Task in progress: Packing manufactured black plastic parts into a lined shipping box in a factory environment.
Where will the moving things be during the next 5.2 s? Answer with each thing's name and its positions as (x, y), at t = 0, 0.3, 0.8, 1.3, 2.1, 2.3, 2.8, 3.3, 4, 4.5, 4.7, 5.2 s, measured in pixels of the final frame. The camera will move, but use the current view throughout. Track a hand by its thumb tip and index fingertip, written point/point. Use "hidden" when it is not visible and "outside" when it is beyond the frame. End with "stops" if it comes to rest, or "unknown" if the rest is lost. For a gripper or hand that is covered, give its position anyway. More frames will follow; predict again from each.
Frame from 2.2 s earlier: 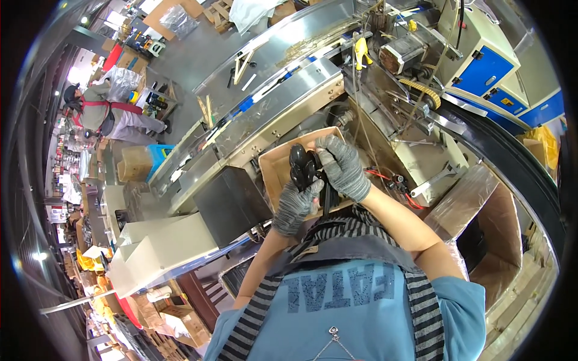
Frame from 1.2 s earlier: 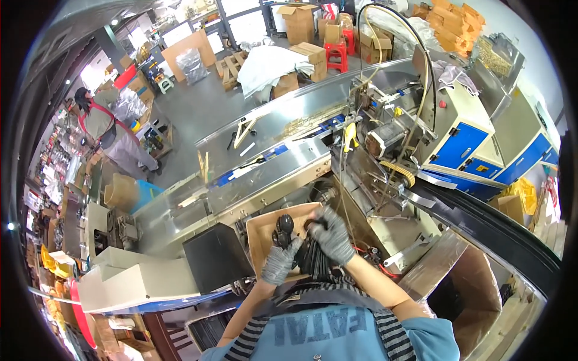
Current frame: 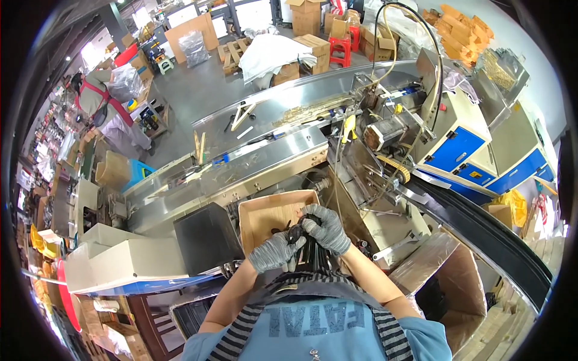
bunch of black plastic spoons: (305, 239) (304, 239) (304, 237) (307, 236) (298, 262) (299, 274) (319, 297) (396, 330) (437, 328) (453, 328) (458, 336) hidden
left hand: (301, 247)/(304, 239) (304, 240)/(302, 235) (297, 227)/(296, 222) (292, 239)/(293, 229) (296, 275)/(302, 267) (289, 271)/(302, 273) (314, 308)/(316, 302) (389, 340)/(394, 335) (440, 339)/(442, 335) (449, 333)/(450, 332) (466, 323)/(469, 326) unknown
right hand: (305, 221)/(302, 216) (308, 227)/(307, 220) (303, 228)/(301, 211) (305, 230)/(308, 218) (293, 267)/(295, 252) (295, 280)/(298, 266) (315, 306)/(326, 286) (393, 342)/(405, 325) (437, 330)/(442, 320) (464, 316)/(468, 312) (466, 326)/(472, 320) unknown

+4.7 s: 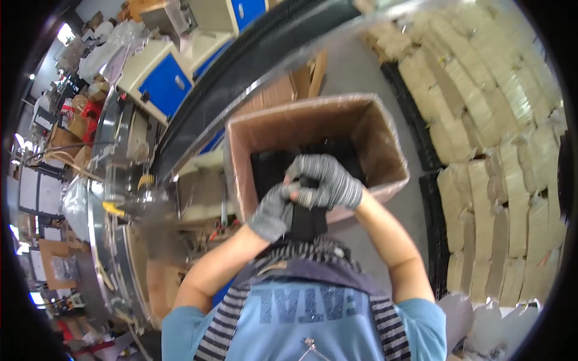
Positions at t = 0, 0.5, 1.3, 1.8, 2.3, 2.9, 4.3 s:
bunch of black plastic spoons: (308, 209) outside outside (358, 6) hidden hidden hidden
bunch of black plastic spoons: (187, 285) (187, 285) (187, 285) (187, 285) (187, 285) (187, 285) (200, 286)
left hand: (294, 189)/(311, 178) outside outside (332, 42)/(339, 20) (288, 119)/(304, 98) (224, 279)/(222, 276) (200, 302)/(197, 301)
right hand: (295, 194)/(294, 179) outside outside outside unknown

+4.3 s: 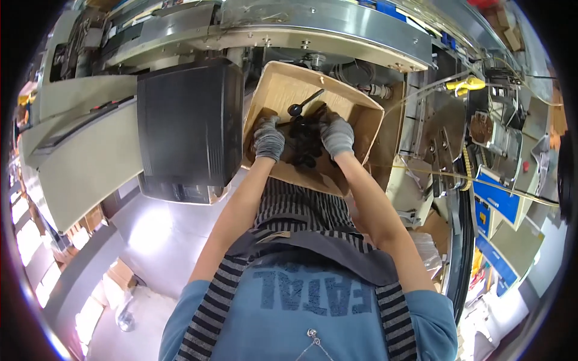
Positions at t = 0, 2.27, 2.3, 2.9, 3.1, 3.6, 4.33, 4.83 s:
bunch of black plastic spoons: (304, 137) (309, 136) (310, 137) (302, 132) (310, 130) (309, 125) (308, 132) (332, 141)
left hand: (277, 128)/(278, 119) (287, 129)/(284, 138) (291, 131)/(289, 140) (271, 119)/(268, 116) (297, 133)/(293, 126) (292, 134)/(291, 128) (284, 125)/(280, 119) (281, 151)/(278, 143)
right hand: (324, 120)/(323, 117) (314, 114)/(322, 112) (316, 111)/(324, 111) (313, 125)/(317, 115) (312, 113)/(318, 110) (318, 109)/(317, 96) (328, 133)/(328, 126) (321, 156)/(338, 145)

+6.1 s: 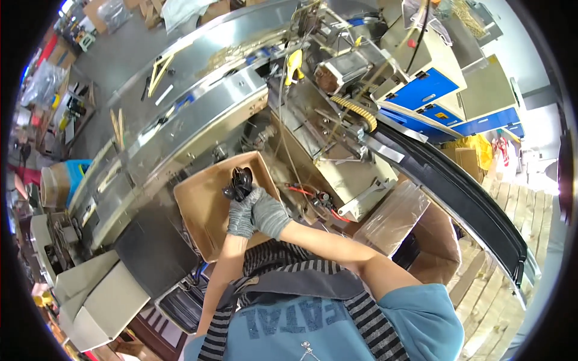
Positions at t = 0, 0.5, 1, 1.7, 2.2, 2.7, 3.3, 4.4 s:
bunch of black plastic spoons: (240, 184) (252, 229) (239, 282) (275, 321) (285, 320) (280, 322) (277, 334) (255, 302)
yellow air blow gun: (294, 65) (292, 62) (283, 199) (268, 316) (268, 328) (264, 330) (273, 332) (291, 268)
left hand: (253, 190)/(249, 184) (238, 248)/(236, 236) (258, 286)/(243, 271) (278, 318)/(269, 316) (286, 316)/(283, 310) (284, 322)/(276, 321) (276, 333)/(277, 333) (264, 305)/(257, 295)
right hand: (249, 211)/(250, 190) (277, 77)/(291, 63) (281, 202)/(279, 201) (283, 315)/(277, 304) (279, 320)/(274, 311) (277, 325)/(269, 316) (274, 328)/(270, 320) (297, 268)/(287, 264)

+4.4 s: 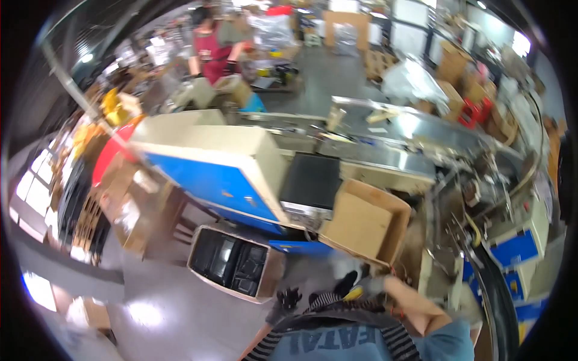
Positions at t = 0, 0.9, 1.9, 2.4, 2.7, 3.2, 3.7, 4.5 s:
bunch of black plastic spoons: (288, 300) (365, 223) (385, 259) (404, 310) (409, 319) (416, 300) (419, 306) (422, 302)
yellow air blow gun: (353, 294) (452, 171) stops
left hand: (292, 307)/(295, 297) (373, 238)/(375, 232) (389, 275)/(395, 275) (401, 333)/(419, 312) (407, 334)/(409, 326) (418, 319)/(423, 303) (417, 325)/(423, 315) (419, 322)/(422, 314)
right hand: (355, 299)/(350, 292) (424, 175)/(419, 174) (411, 254)/(412, 262) (415, 312)/(420, 305) (420, 324)/(419, 323) (440, 312)/(437, 310) (431, 311)/(430, 307) (437, 321)/(434, 327)

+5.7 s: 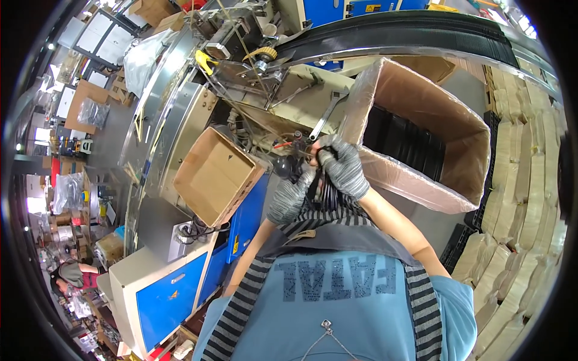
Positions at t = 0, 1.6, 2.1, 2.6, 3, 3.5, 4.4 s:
bunch of black plastic spoons: (305, 171) (318, 180) (319, 179) (322, 179) (315, 186) (325, 192) (339, 187)
left hand: (311, 172)/(311, 165) (308, 177)/(311, 168) (316, 187)/(317, 179) (303, 190)/(306, 162) (315, 204)/(320, 194) (324, 209)/(322, 200) (334, 206)/(340, 193)
right hand: (320, 151)/(315, 145) (307, 156)/(316, 154) (306, 173)/(307, 163) (311, 158)/(317, 148) (305, 188)/(307, 173) (315, 195)/(322, 182) (334, 200)/(341, 170)

